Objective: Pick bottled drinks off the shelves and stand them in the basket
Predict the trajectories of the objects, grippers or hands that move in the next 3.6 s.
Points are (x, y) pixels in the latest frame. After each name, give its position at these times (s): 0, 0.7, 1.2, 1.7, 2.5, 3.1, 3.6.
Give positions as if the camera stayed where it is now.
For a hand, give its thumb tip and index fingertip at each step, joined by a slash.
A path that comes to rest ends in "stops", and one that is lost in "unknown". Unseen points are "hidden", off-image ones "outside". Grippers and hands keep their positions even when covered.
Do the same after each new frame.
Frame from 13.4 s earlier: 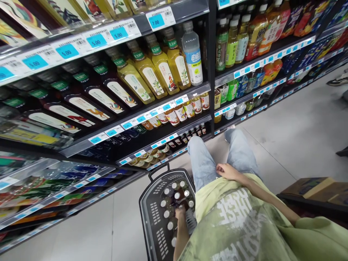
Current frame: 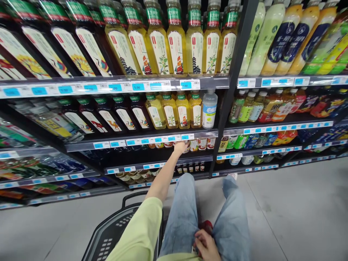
amber tea bottle with white illustrated label: (185, 146) (183, 153) (203, 230) (210, 243) (203, 250) (204, 233) (199, 251)
left hand: (189, 141)/(186, 139) (180, 148)/(179, 150) (207, 206)/(202, 208) (217, 228)/(210, 223) (204, 214)/(198, 217) (195, 217)/(193, 219) (199, 223)/(193, 225)
right hand: (195, 238)/(193, 239) (195, 238)/(194, 236) (215, 225)/(202, 223) (213, 237)/(203, 233) outside/(201, 248) (209, 245)/(215, 217) unknown

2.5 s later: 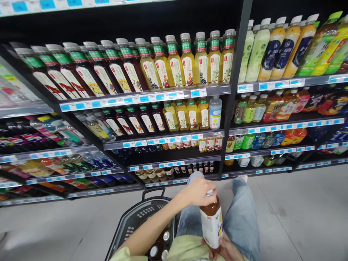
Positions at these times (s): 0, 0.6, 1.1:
amber tea bottle with white illustrated label: (212, 221) (213, 210) (209, 212)
left hand: (213, 195)/(207, 197) (205, 198)/(204, 200) (208, 200)/(204, 202)
right hand: (219, 237)/(211, 230) (218, 225)/(223, 205) unknown

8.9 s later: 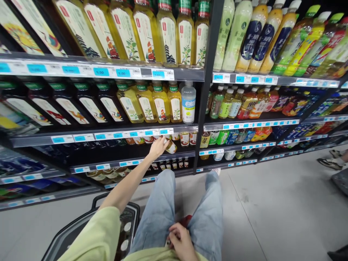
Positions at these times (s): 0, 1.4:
tea bottle with white and yellow-green label: (170, 146) (160, 246)
left hand: (169, 142)/(166, 140) (148, 234)/(143, 239)
right hand: (171, 232)/(169, 232) (172, 223)/(173, 242)

